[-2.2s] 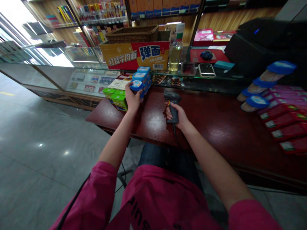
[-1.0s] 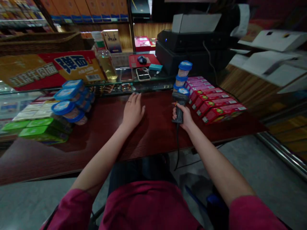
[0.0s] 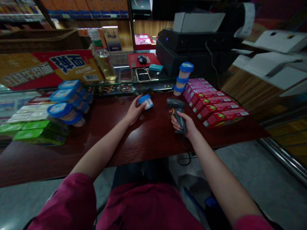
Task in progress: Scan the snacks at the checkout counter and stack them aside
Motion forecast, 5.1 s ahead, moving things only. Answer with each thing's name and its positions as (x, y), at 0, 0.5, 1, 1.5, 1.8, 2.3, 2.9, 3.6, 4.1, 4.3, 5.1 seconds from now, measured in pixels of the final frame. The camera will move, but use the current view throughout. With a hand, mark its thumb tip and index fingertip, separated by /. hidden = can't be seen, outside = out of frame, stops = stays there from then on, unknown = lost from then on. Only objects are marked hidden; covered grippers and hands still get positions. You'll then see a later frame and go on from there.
dark gray barcode scanner: (178, 114) (126, 115) (129, 116) (130, 116) (131, 115) (127, 118) (128, 118) (128, 118) (137, 111) (152, 108) (188, 112)
snack cup with blue lid: (146, 102) (105, 105) (110, 105) (112, 106) (112, 105) (49, 104) (46, 105) (47, 104) stops
left hand: (145, 103)/(142, 96) (103, 101)/(101, 98) (111, 106)/(106, 102) (111, 107)/(106, 102) (110, 106)/(105, 102) (55, 108)/(38, 103) (50, 107)/(31, 101) (52, 105)/(33, 100) (117, 118)/(117, 109) (140, 111)/(141, 103) (188, 78)/(181, 64)
right hand: (175, 112)/(170, 112) (122, 114)/(121, 115) (123, 114)/(123, 115) (124, 113)/(124, 115) (125, 113)/(125, 115) (122, 118)/(122, 119) (123, 118)/(121, 119) (124, 116)/(122, 117) (132, 107)/(132, 110) (147, 105)/(147, 108) (184, 108)/(181, 108)

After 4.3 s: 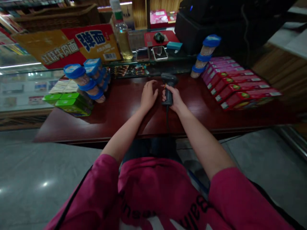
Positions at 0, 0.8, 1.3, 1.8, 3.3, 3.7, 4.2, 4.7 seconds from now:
dark gray barcode scanner: (169, 88) (206, 92) (206, 91) (160, 91) (135, 99) (130, 100) (132, 100) (160, 93)
snack cup with blue lid: (210, 45) (208, 47) (194, 42) (138, 78) (104, 107) (96, 111) (95, 107) (95, 108)
left hand: (156, 92)/(157, 83) (211, 57)/(205, 39) (200, 45)/(192, 47) (138, 80)/(138, 80) (104, 113)/(99, 105) (92, 116)/(95, 110) (91, 113)/(95, 107) (141, 98)/(145, 90)
right hand: (164, 84)/(164, 88) (204, 87)/(200, 89) (206, 87)/(200, 88) (156, 87)/(153, 89) (130, 97)/(130, 99) (126, 98)/(125, 100) (127, 97)/(126, 100) (156, 89)/(155, 92)

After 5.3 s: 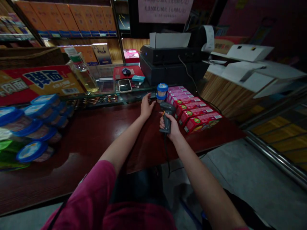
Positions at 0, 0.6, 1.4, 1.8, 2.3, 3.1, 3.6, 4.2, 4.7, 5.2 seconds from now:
dark gray barcode scanner: (167, 116) (168, 115) (117, 124) (108, 130) (110, 130) (70, 148) (74, 143) (116, 122) (166, 112) (167, 109)
snack cup with blue lid: (162, 90) (163, 89) (98, 115) (91, 119) (89, 119) (4, 152) (12, 149) stops
left hand: (156, 102)/(151, 93) (164, 93)/(157, 84) (95, 117)/(91, 109) (91, 119)/(84, 110) (90, 120)/(81, 115) (14, 159)/outside (19, 156)/outside (87, 141)/(79, 128) (152, 108)/(151, 99) (162, 101)/(155, 92)
right hand: (164, 113)/(162, 113) (165, 112)/(163, 112) (112, 121)/(111, 124) (102, 127)/(104, 130) (103, 128)/(105, 130) (61, 145)/(61, 148) (66, 140)/(66, 143) (112, 118)/(111, 120) (162, 110)/(162, 110) (162, 107)/(162, 108)

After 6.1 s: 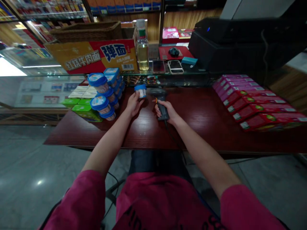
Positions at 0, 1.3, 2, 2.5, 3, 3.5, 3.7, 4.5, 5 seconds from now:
dark gray barcode scanner: (161, 103) (147, 106) (137, 110) (143, 107) (215, 119) outside outside (200, 109) (181, 111)
snack cup with blue lid: (141, 91) (102, 84) (89, 95) (91, 95) stops
red snack box: (272, 121) (272, 121) (272, 121) (272, 121) (272, 121) (273, 118) (278, 120) (169, 93) (154, 93)
left hand: (140, 90)/(141, 92) (112, 93)/(92, 79) (97, 101)/(80, 89) (99, 101)/(73, 88) (187, 107)/(194, 92) (275, 129)/(290, 111) (271, 130)/(291, 119) (155, 102)/(162, 92) (142, 101)/(148, 92)
right hand: (157, 99)/(156, 101) (142, 104)/(142, 105) (131, 108)/(132, 110) (138, 105)/(138, 107) (211, 117)/(206, 113) outside outside (207, 100)/(191, 108) (177, 107)/(176, 110)

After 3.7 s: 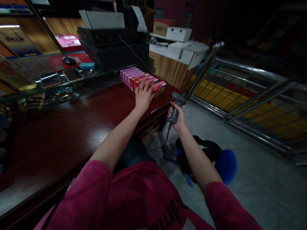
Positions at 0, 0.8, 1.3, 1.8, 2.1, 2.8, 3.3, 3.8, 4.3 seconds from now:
dark gray barcode scanner: (176, 105) (102, 104) (91, 113) (90, 113) (87, 111) (78, 107) (81, 106) (121, 96) hidden
red snack box: (155, 88) (79, 102) (61, 110) (60, 110) (47, 112) (30, 112) (30, 110) (23, 107) (23, 107)
left hand: (152, 95)/(155, 85) (63, 118)/(64, 104) (44, 126)/(46, 112) (44, 125)/(41, 111) (26, 125)/(19, 114) (23, 119)/(24, 106) (26, 117)/(20, 102) (100, 104)/(96, 91) (148, 91)/(146, 81)
right hand: (174, 103)/(171, 103) (99, 95)/(96, 106) (82, 112)/(87, 114) (79, 113)/(87, 115) (77, 110)/(84, 113) (68, 106)/(75, 110) (72, 104)/(77, 109) (118, 90)/(119, 95) unknown

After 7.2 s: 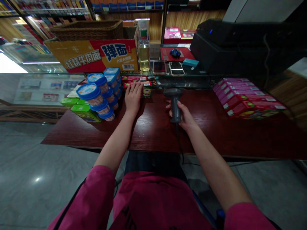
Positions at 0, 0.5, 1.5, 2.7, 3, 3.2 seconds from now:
dark gray barcode scanner: (175, 103) (176, 101) (276, 134) (197, 105) stops
red snack box: (141, 89) (138, 87) (133, 88) stops
red snack box: (256, 110) (256, 110) (264, 108) (166, 93) stops
left hand: (139, 92)/(144, 83) (134, 92)/(137, 81) (244, 117)/(260, 107) (153, 99)/(158, 92) stops
right hand: (176, 101)/(169, 102) (178, 99)/(171, 101) (294, 135)/(277, 125) (205, 101)/(192, 103) (205, 100)/(190, 103) (201, 100)/(187, 103)

